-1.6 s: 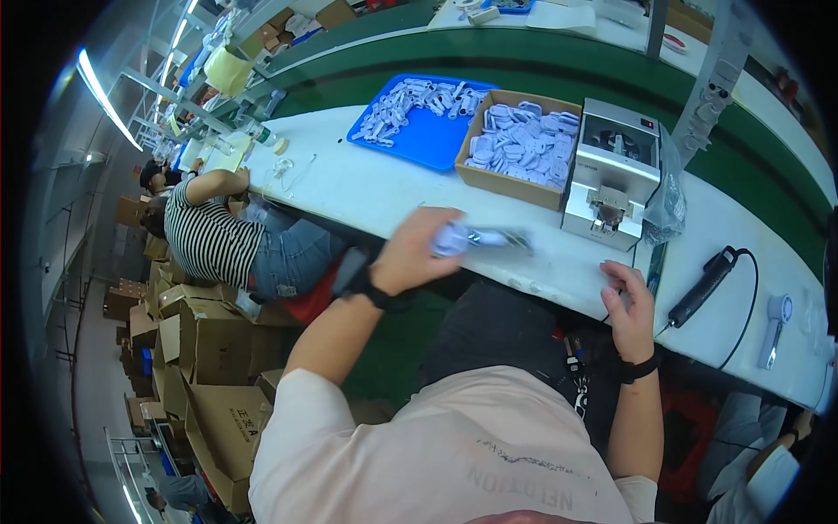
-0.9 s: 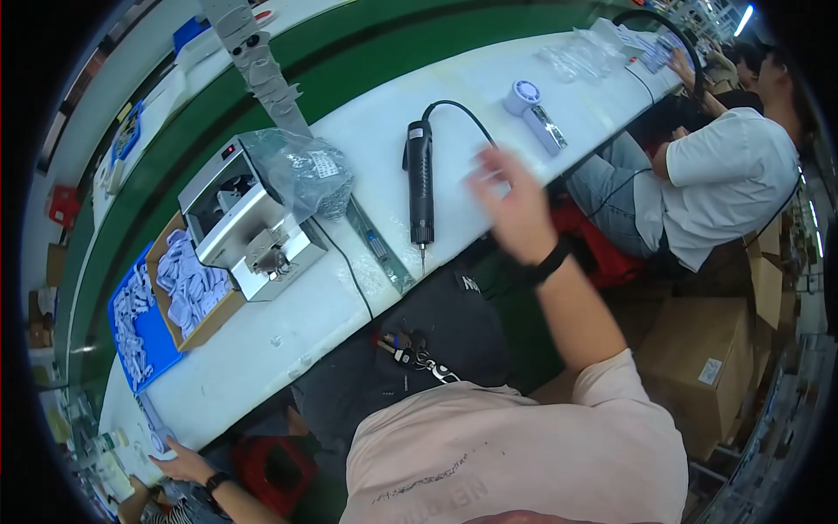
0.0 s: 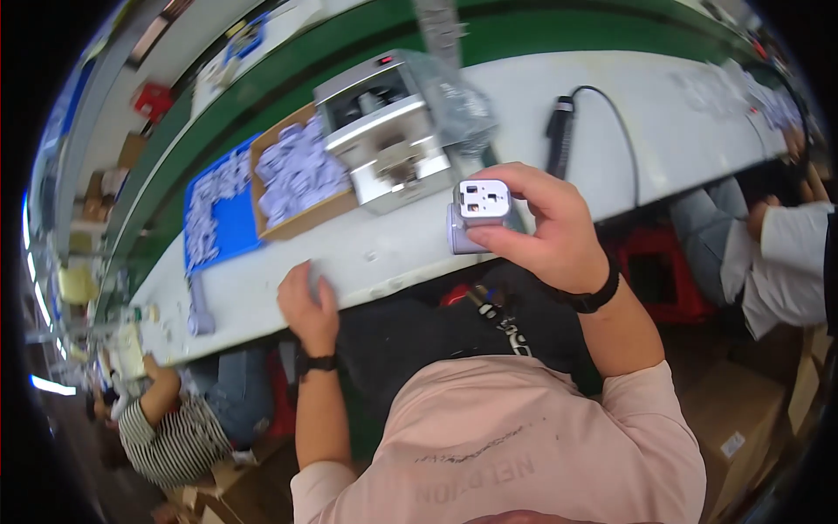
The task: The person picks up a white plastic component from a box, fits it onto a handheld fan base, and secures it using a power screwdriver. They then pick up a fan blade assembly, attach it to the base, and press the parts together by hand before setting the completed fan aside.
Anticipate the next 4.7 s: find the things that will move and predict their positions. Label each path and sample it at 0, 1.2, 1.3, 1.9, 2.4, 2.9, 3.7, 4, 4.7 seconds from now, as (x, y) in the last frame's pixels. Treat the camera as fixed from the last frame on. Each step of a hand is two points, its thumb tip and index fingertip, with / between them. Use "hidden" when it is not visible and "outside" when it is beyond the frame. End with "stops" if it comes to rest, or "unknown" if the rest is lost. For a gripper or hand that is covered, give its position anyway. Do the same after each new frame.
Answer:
lavender handheld fan: (477, 220) (434, 225) (433, 225) (428, 228) (430, 228) (430, 231) (378, 261) (372, 264) (379, 259)
black power screwdriver: (559, 138) (559, 138) (559, 138) (559, 138) (559, 138) (559, 138) (556, 176) (519, 164) (379, 130)
white plastic end cap: hidden hidden (293, 158) (385, 207) (417, 211) (414, 226) (389, 252) (391, 254) (395, 247)
left hand: (321, 280)/(308, 263) (312, 179)/(303, 157) (311, 177)/(299, 155) (377, 205)/(379, 185) (409, 220)/(406, 198) (423, 249)/(414, 211) (400, 270)/(380, 236) (407, 268)/(382, 238) (409, 261)/(385, 230)
right hand: (485, 231)/(480, 179) (435, 242)/(435, 207) (436, 240)/(436, 207) (431, 248)/(431, 214) (430, 247)/(430, 212) (456, 244)/(454, 200) (516, 198)/(534, 148) (490, 200)/(494, 148) (370, 156)/(367, 114)

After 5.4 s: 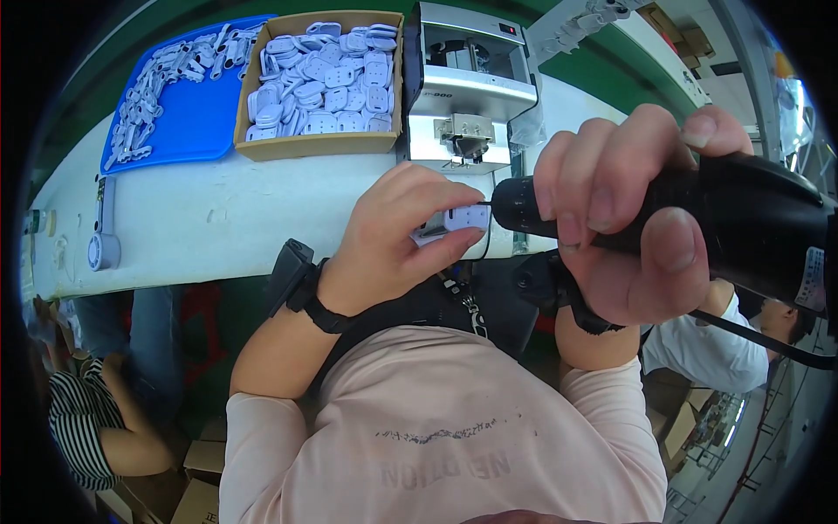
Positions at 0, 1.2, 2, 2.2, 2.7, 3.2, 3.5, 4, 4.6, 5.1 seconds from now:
lavender handheld fan: (443, 225) (439, 243) (448, 225) (451, 225) (448, 230) (433, 231) (436, 230) (443, 230) (436, 215) (451, 227)
black power screwdriver: (674, 214) (578, 96) (704, 238) (709, 229) (706, 246) (588, 93) (710, 215) (766, 290) (761, 279) (579, 178)
white plastic end cap: (467, 216) (462, 237) (470, 215) (470, 215) (472, 220) (458, 221) (460, 219) (467, 218) (462, 206) hidden
left hand: (471, 238)/(478, 200) (466, 257)/(467, 217) (473, 242)/(482, 212) (477, 242)/(485, 217) (479, 245)/(485, 204) (464, 246)/(467, 199) (466, 239)/(475, 198) (470, 235)/(487, 207) (471, 233)/(470, 179) (437, 243)/(460, 207)
right hand: (699, 251)/(706, 101) (508, 86)/(536, 52) (687, 237)/(707, 128) (640, 207)/(660, 110) (665, 240)/(689, 148) (486, 93)/(513, 61) (652, 157)/(665, 100) (650, 203)/(678, 118) (685, 192)/(685, 135) (573, 158)/(572, 154)

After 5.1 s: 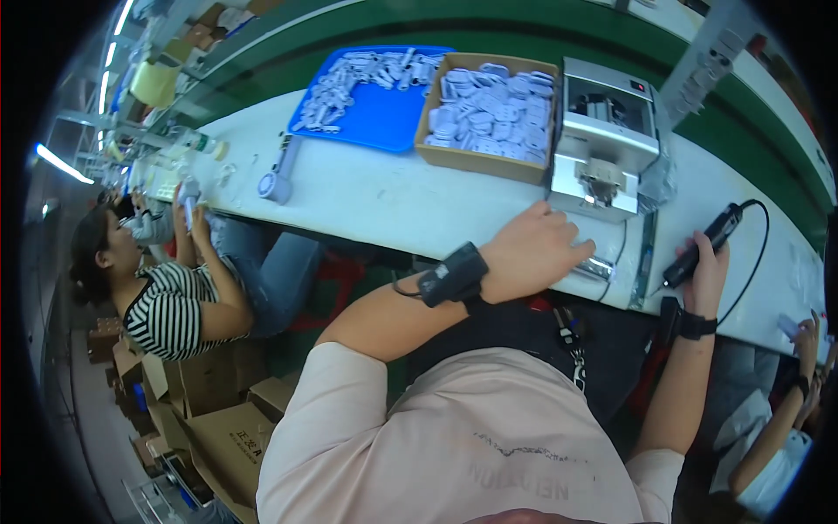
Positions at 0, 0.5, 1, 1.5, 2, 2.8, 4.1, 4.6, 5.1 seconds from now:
lavender handheld fan: (580, 263) (554, 248) (554, 248) (554, 248) (562, 260) (570, 255) (575, 275) (576, 275) (575, 268)
long lavender handle cover: hidden hidden (326, 124) (519, 223) (597, 252) (588, 239) (590, 276) (591, 277) (591, 271)
left hand: (564, 274)/(591, 246) (376, 129)/(381, 117) (316, 127)/(322, 119) (473, 227)/(485, 212) (543, 280)/(565, 253) (555, 264)/(568, 246) (551, 290)/(564, 261) (547, 288)/(563, 260) (548, 275)/(567, 244)
right hand: (705, 228)/(707, 226) (706, 266)/(726, 253) (686, 279)/(704, 257) (594, 292)/(602, 257) (583, 284)/(585, 263) (584, 273)/(586, 254) (572, 295)/(574, 262) (570, 295)/(571, 263) (571, 285)/(576, 253)

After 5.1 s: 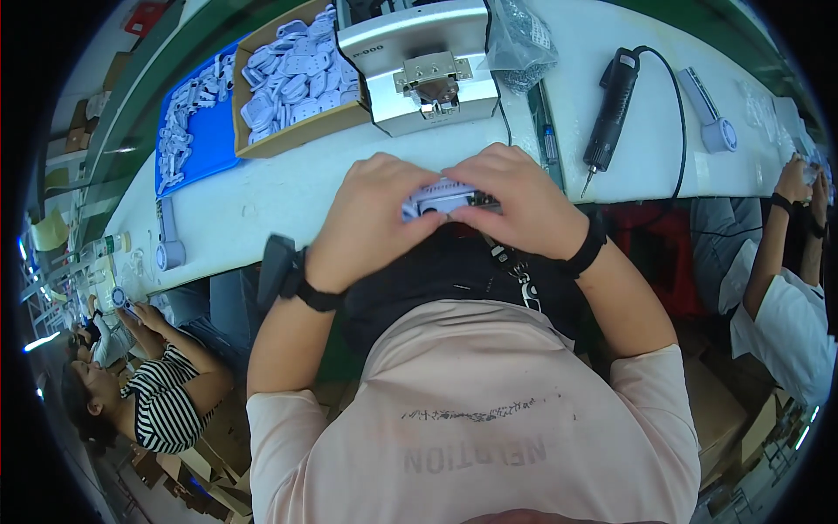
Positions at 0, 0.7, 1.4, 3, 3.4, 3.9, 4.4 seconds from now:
lavender handheld fan: (445, 199) (376, 197) (174, 238) (180, 241) stops
lavender handheld fan: (711, 115) (711, 115) (711, 115) (465, 183) (465, 181) (454, 187) (424, 192)
black power screwdriver: (611, 111) (611, 111) (611, 111) (611, 111) (611, 111) (608, 109) (628, 136)
white plastic end cap: hidden hidden hidden (315, 52) (448, 175) (448, 173) (427, 180)
long lavender handle cover: (443, 206) (388, 193) (174, 224) stops
left hand: (432, 212)/(436, 169) (357, 220)/(352, 174) (185, 246)/(162, 257) (327, 77)/(324, 56) (424, 208)/(450, 172) (441, 204)/(451, 176) (425, 212)/(425, 186)
right hand: (467, 211)/(455, 173) (508, 167)/(500, 139) (526, 166)/(528, 132) (455, 208)/(448, 164) (452, 212)/(447, 155) (618, 103)/(630, 104) (570, 151)/(602, 102)

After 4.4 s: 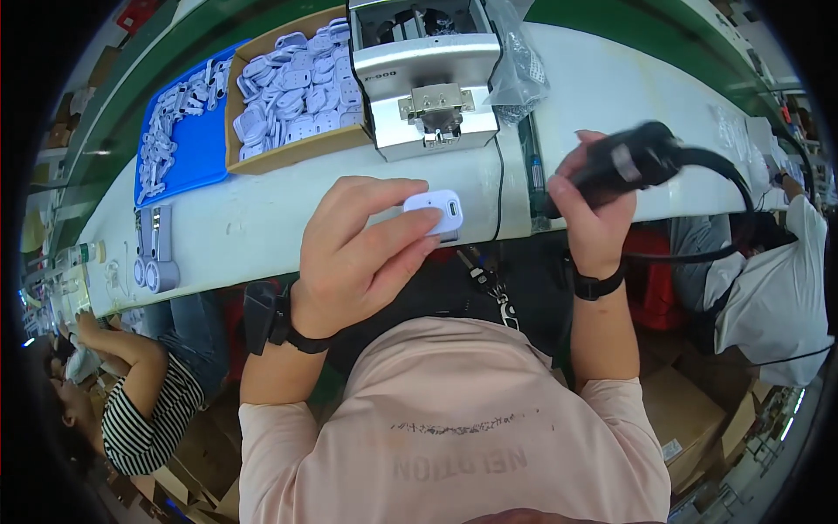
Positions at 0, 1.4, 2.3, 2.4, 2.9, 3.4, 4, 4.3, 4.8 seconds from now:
lavender handheld fan: (435, 224) (408, 241) (416, 242) (415, 241) (408, 234) (409, 247) (422, 241) (416, 237) (418, 233)
black power screwdriver: (613, 170) (604, 234) (515, 209) (573, 134) (537, 45) (476, 25) (626, 278) (614, 278) (602, 229)
white plastic end cap: (433, 211) (450, 231) (459, 230) (459, 232) (453, 226) (452, 235) (460, 227) (456, 223) (458, 220)
left hand: (427, 241)/(434, 217) (451, 252)/(443, 211) (464, 253)/(451, 211) (462, 255)/(444, 212) (461, 248)/(436, 207) (461, 258)/(442, 216) (465, 254)/(460, 219) (458, 248)/(450, 213) (461, 249)/(456, 217)

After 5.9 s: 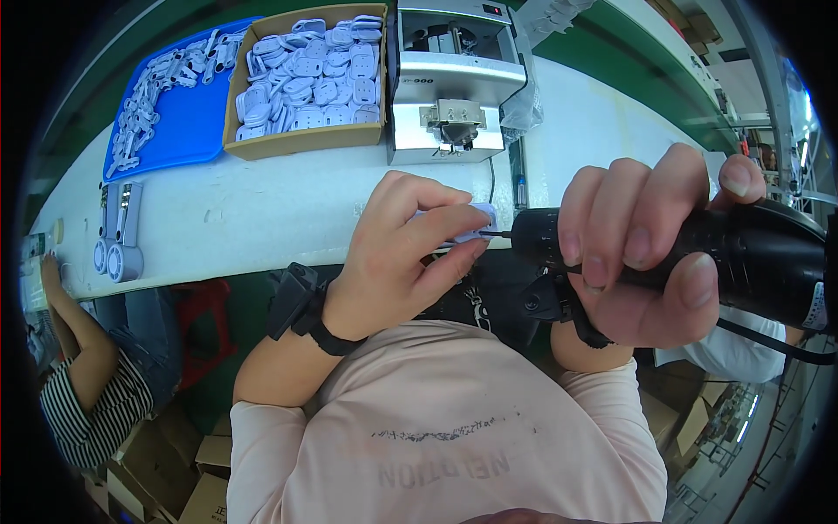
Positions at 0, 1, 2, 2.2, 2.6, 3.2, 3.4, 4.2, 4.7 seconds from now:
lavender handheld fan: (454, 232) (450, 232) (454, 233) (455, 232) (445, 242) (447, 246) (444, 247) (440, 236) (447, 234)
black power screwdriver: (674, 249) (682, 263) (657, 235) (655, 237) (586, 83) (572, 84) (535, 75) (645, 261) (669, 254)
white plastic end cap: (474, 221) (472, 219) (478, 224) (478, 224) (469, 234) (471, 238) (468, 240) (466, 231) (469, 226)
left hand: (462, 243)/(480, 222) (468, 243)/(478, 223) (477, 246)/(480, 216) (474, 248)/(479, 218) (466, 258)/(464, 230) (469, 264)/(468, 236) (465, 264)/(467, 234) (466, 255)/(466, 207) (466, 245)/(466, 220)
right hand: (706, 309)/(750, 168) (694, 292)/(747, 149) (635, 244)/(686, 106) (683, 294)/(736, 150) (495, 76)/(530, 37) (483, 85)/(518, 41) (479, 96)/(504, 46) (617, 323)/(691, 126) (686, 339)/(758, 176)

